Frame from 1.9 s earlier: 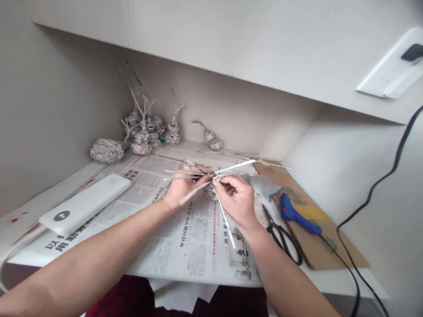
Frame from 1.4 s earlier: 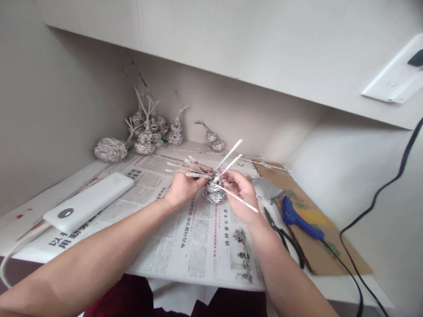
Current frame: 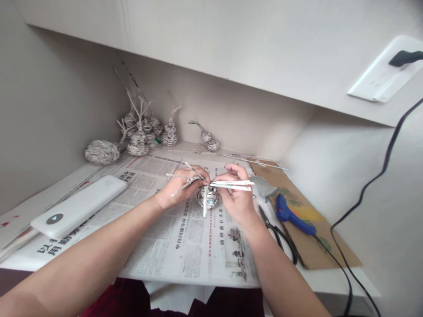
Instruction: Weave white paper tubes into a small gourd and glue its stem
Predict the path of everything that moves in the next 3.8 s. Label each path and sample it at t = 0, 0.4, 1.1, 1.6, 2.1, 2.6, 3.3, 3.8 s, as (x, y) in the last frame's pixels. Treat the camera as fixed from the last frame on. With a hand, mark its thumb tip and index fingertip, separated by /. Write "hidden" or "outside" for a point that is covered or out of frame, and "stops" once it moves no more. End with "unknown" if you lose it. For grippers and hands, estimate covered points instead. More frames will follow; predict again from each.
small woven paper gourd: (208, 195) (208, 201) (210, 203) (211, 205) (212, 206) (210, 198) (210, 192) (208, 192)
left hand: (207, 180)/(210, 184) (210, 184)/(211, 188) (212, 187)/(212, 189) (213, 190)/(215, 179) (215, 194)/(210, 189) (212, 192)/(210, 188) (213, 188)/(207, 188) (210, 183)/(201, 181)
right hand: (219, 183)/(214, 182) (214, 184)/(216, 184) (213, 184)/(215, 183) (212, 185)/(219, 179) (210, 186)/(217, 177) (216, 186)/(216, 187) (216, 187)/(218, 189) (216, 182)/(216, 183)

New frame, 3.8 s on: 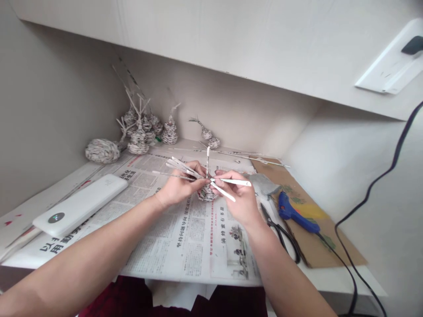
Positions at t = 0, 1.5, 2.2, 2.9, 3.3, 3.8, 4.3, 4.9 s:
left hand: (211, 181)/(202, 179) (211, 176)/(200, 175) (211, 187)/(210, 170) (210, 187)/(207, 172) (208, 187)/(205, 176) (208, 187)/(205, 175) (208, 185)/(206, 171) (210, 181)/(207, 171)
right hand: (217, 180)/(216, 181) (214, 177)/(217, 179) (216, 175)/(218, 179) (214, 177)/(216, 180) (211, 181)/(213, 181) (209, 183)/(212, 182) (209, 184)/(212, 183) (211, 181)/(215, 186)

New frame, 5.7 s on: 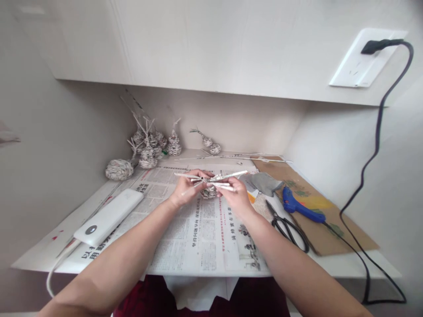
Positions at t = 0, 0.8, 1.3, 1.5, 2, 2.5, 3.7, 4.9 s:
small woven paper gourd: (209, 189) (207, 197) (208, 194) (208, 195) (210, 193) (206, 190) (205, 187) (214, 197)
black-handled scissors: (283, 225) (283, 225) (283, 225) (283, 225) (283, 225) (283, 225) (280, 226) (239, 216)
left hand: (212, 185)/(208, 181) (210, 180)/(209, 178) (215, 188)/(212, 184) (216, 189)/(212, 186) (215, 185)/(213, 184) (212, 181)/(208, 180) (206, 183)/(207, 179) (208, 192)/(211, 186)
right hand: (214, 184)/(217, 183) (206, 193)/(211, 182) (209, 187)/(212, 183) (212, 185)/(214, 183) (217, 179)/(221, 185) (216, 183)/(218, 179) (290, 240)/(292, 239) (245, 226)/(243, 211)

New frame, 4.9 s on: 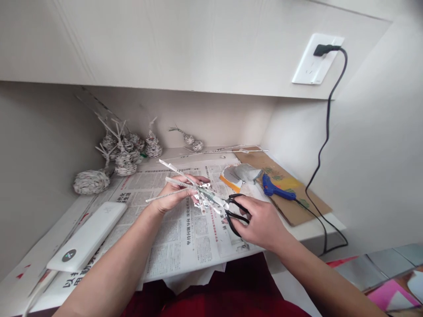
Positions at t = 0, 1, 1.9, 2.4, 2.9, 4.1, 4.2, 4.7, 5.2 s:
black-handled scissors: (228, 209) (222, 205) (221, 207) (219, 209) (219, 207) (220, 199) stops
right hand: (234, 216)/(231, 204) (226, 211)/(225, 201) (223, 216)/(229, 217) (218, 220)/(227, 224) (221, 215)/(224, 216) (226, 206)/(232, 206) stops

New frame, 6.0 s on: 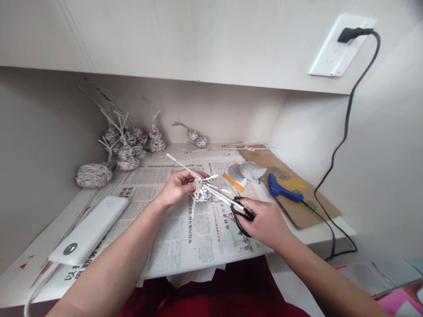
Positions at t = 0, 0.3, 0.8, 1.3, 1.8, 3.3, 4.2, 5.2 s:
black-handled scissors: (233, 206) (230, 202) (228, 199) (226, 197) (224, 200) (224, 199) (223, 202) (227, 201)
right hand: (237, 214)/(239, 213) (234, 209)/(237, 207) (233, 204)/(235, 197) (231, 204)/(236, 198) (228, 206)/(235, 205) (227, 206)/(227, 196) (223, 206)/(231, 213) (230, 207)/(232, 204)

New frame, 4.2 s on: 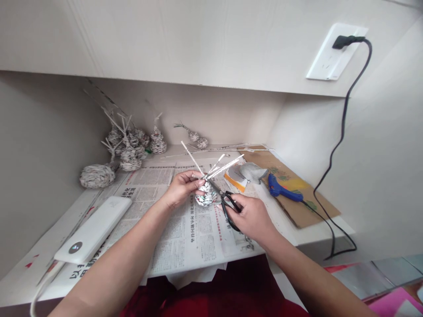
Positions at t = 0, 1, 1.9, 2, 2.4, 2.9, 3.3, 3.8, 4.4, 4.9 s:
black-handled scissors: (225, 201) (229, 200) (228, 201) (227, 201) (226, 202) (239, 195) (250, 194) (254, 192) stops
right hand: (225, 206)/(233, 212) (232, 207)/(233, 204) (230, 207)/(236, 211) (229, 208)/(237, 213) (225, 207)/(236, 215) (244, 201)/(249, 203) (253, 195)/(253, 195) (204, 178)/(202, 173) (206, 177)/(209, 179) (206, 175)/(208, 178)

